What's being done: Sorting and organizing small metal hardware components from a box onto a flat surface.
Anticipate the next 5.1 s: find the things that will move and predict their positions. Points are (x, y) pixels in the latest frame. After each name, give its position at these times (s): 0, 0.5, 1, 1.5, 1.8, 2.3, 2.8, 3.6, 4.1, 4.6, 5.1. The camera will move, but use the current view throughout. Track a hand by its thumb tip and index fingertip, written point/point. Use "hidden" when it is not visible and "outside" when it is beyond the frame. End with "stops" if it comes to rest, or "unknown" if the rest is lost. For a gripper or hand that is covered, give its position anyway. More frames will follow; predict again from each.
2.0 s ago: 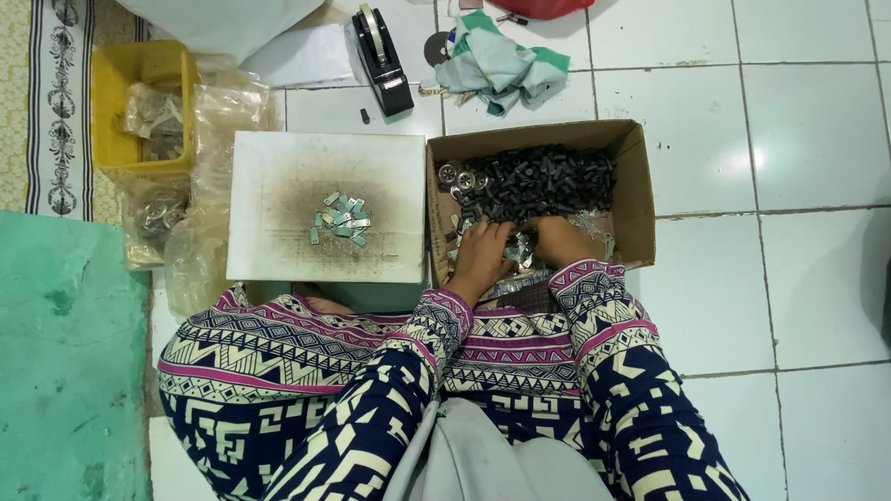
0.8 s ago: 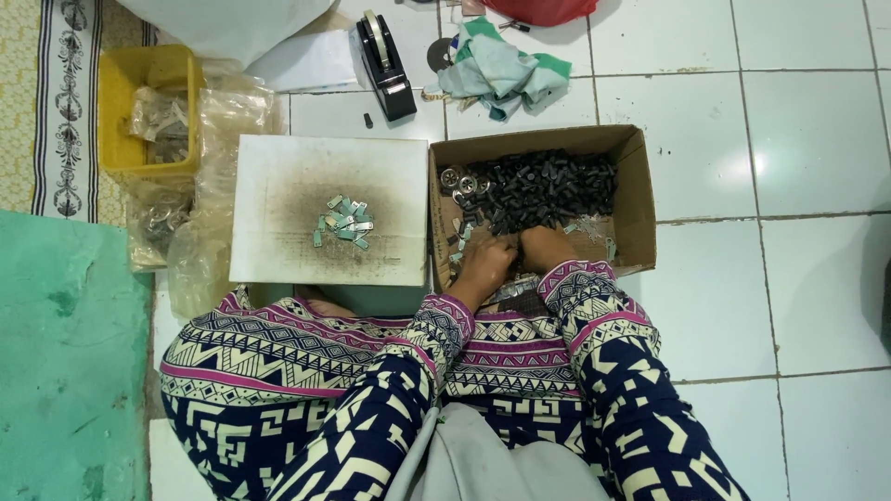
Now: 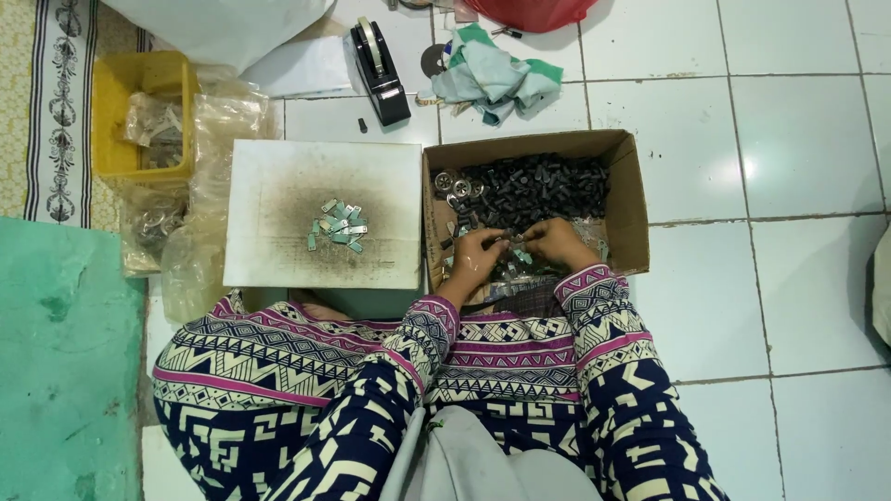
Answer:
bunch of small green and silver metal plates: (517, 246) (516, 235) (516, 231) (518, 222) (517, 231) (502, 225) (331, 216) (326, 222) hidden hidden hidden
left hand: (506, 242)/(504, 231) (512, 240)/(505, 234) (515, 233)/(505, 222) (513, 228)/(506, 221) (517, 231)/(507, 225) (499, 223)/(491, 217) (339, 218)/(327, 211) (453, 247)/(464, 232) (483, 259)/(482, 241) (485, 233)/(474, 220) (490, 231)/(479, 218)
right hand: (522, 251)/(524, 241) (521, 236)/(524, 230) (520, 230)/(522, 225) (526, 224)/(526, 218) (525, 228)/(528, 215) (503, 224)/(509, 205) (336, 216)/(343, 196) (521, 227)/(512, 214) (506, 241)/(513, 239) (500, 246)/(506, 242) (504, 249)/(512, 240)

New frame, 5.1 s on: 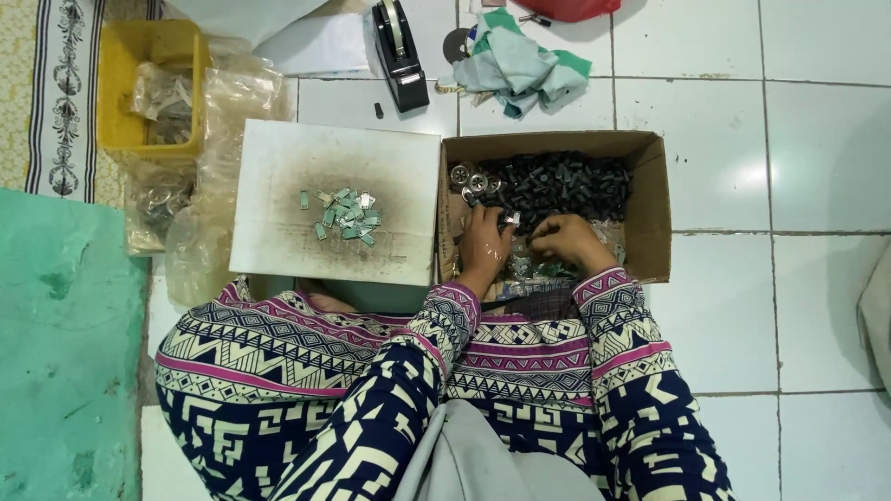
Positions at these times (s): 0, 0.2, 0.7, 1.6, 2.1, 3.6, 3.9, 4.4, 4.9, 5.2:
left hand: (511, 228)/(500, 213) (510, 227)/(504, 216) (500, 233)/(496, 217) (498, 233)/(492, 229) (495, 237)/(495, 230) (502, 236)/(496, 229) (506, 227)/(496, 225) (505, 235)/(499, 234) (494, 239)/(496, 227) (499, 247)/(498, 235)
right hand: (526, 248)/(533, 239) (530, 245)/(537, 239) (523, 219)/(520, 207) (522, 222)/(519, 215) (521, 240)/(517, 220) (527, 237)/(521, 232) (521, 246)/(519, 236) (564, 183)/(573, 181) (523, 239)/(518, 237) (525, 242)/(517, 235)

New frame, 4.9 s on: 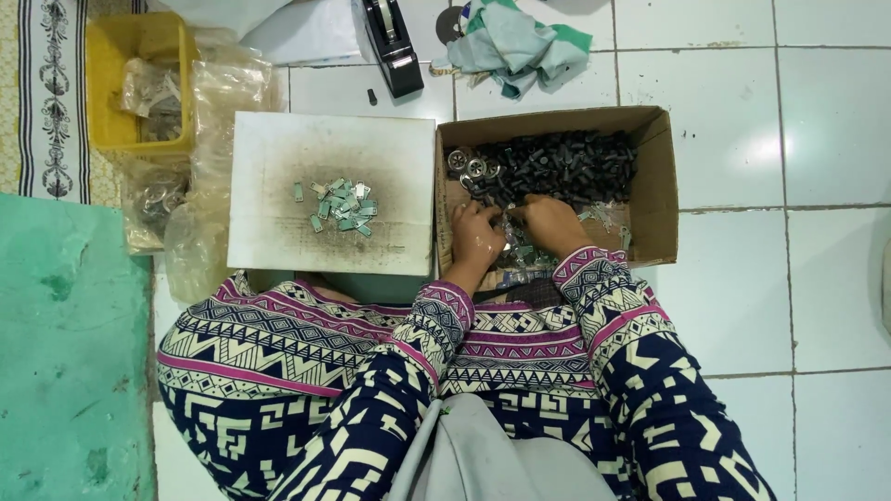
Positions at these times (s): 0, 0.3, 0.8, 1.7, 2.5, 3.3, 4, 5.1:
bunch of small green and silver metal plates: hidden hidden hidden hidden (523, 248) (522, 243) (521, 238) (529, 225)
left hand: (496, 225)/(497, 214) (501, 234)/(499, 221) (508, 245)/(502, 220) (507, 249)/(500, 236) (516, 251)/(512, 228) (518, 254)/(518, 235) (520, 244)/(518, 237) (519, 223)/(516, 209)
right hand: (525, 224)/(520, 223) (527, 228)/(519, 220) (526, 222)/(520, 219) (525, 213)/(527, 203) (543, 237)/(533, 223) (530, 260)/(529, 238) (523, 249)/(523, 240) (535, 212)/(534, 212)

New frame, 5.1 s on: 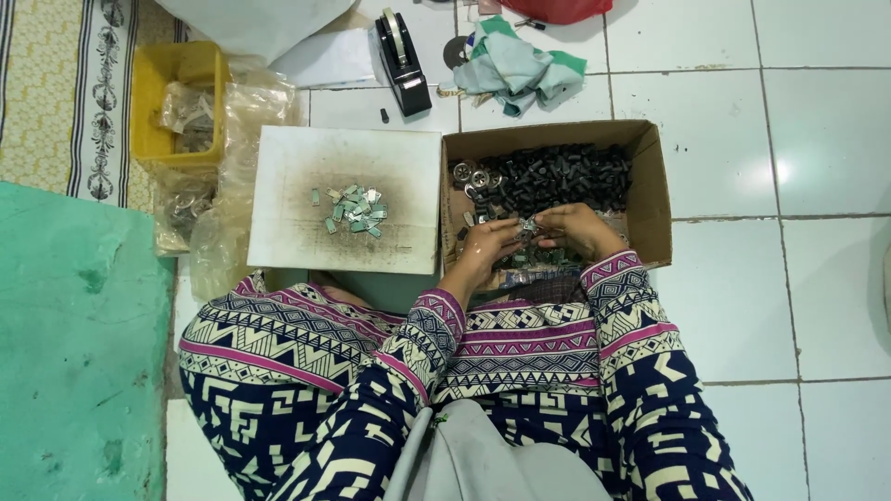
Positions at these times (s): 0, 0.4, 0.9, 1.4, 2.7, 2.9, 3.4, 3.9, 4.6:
bunch of small green and silver metal plates: (528, 228) (527, 230) (521, 228) (406, 217) (338, 217) (338, 217) hidden hidden hidden
left hand: (520, 229)/(517, 217) (527, 229)/(519, 218) (519, 225)/(511, 215) (408, 200)/(409, 195) (348, 197)/(336, 173) (455, 219)/(456, 199) (510, 245)/(517, 230) (525, 235)/(528, 223) (539, 222)/(526, 214)
right hand: (534, 219)/(534, 219) (533, 225)/(536, 220) (527, 220)/(528, 217) (421, 205)/(424, 197) (480, 179)/(478, 156) (558, 209)/(558, 190) (568, 231)/(572, 230) (558, 229)/(563, 232) (564, 202)/(577, 191)

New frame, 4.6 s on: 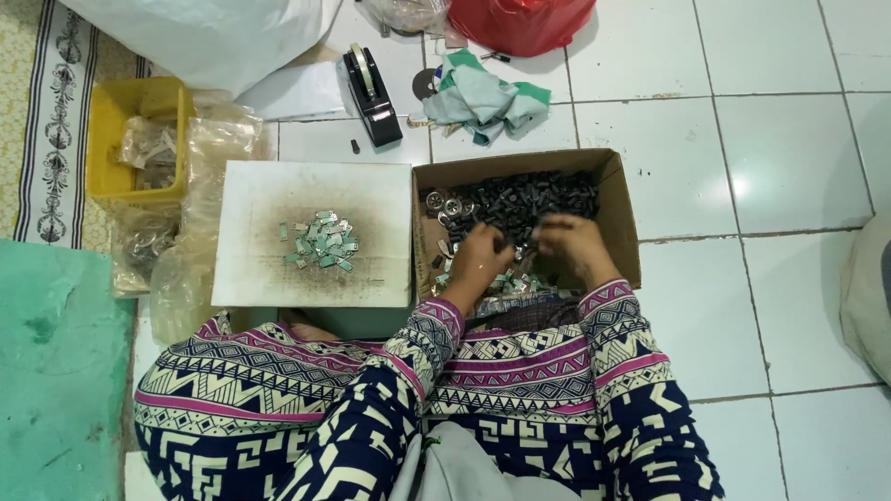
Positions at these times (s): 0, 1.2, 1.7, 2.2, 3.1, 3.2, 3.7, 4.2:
left hand: (511, 253)/(499, 245) (506, 254)/(504, 244) (503, 262)/(499, 252) (507, 264)/(505, 250) (487, 274)/(492, 260) (486, 275)/(486, 254) (487, 273)/(490, 261) (487, 284)/(489, 263)
right hand: (534, 233)/(547, 221) (530, 263)/(529, 254) (525, 253)/(526, 251) (521, 250)/(532, 250) (523, 266)/(524, 259) (519, 264)/(515, 254) (519, 266)/(511, 258) (515, 288)/(510, 272)

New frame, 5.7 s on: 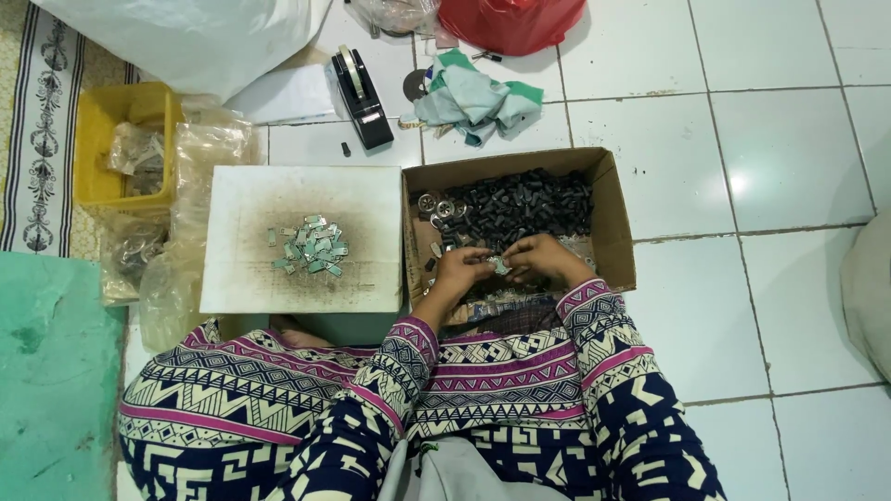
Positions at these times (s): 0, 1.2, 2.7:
bunch of small green and silver metal plates: (498, 264) (493, 255) (490, 241)
left hand: (496, 266)/(489, 248) (486, 262)/(476, 233) (487, 243)/(476, 223)
right hand: (503, 265)/(501, 260) (495, 262)/(495, 245) (497, 242)/(493, 230)

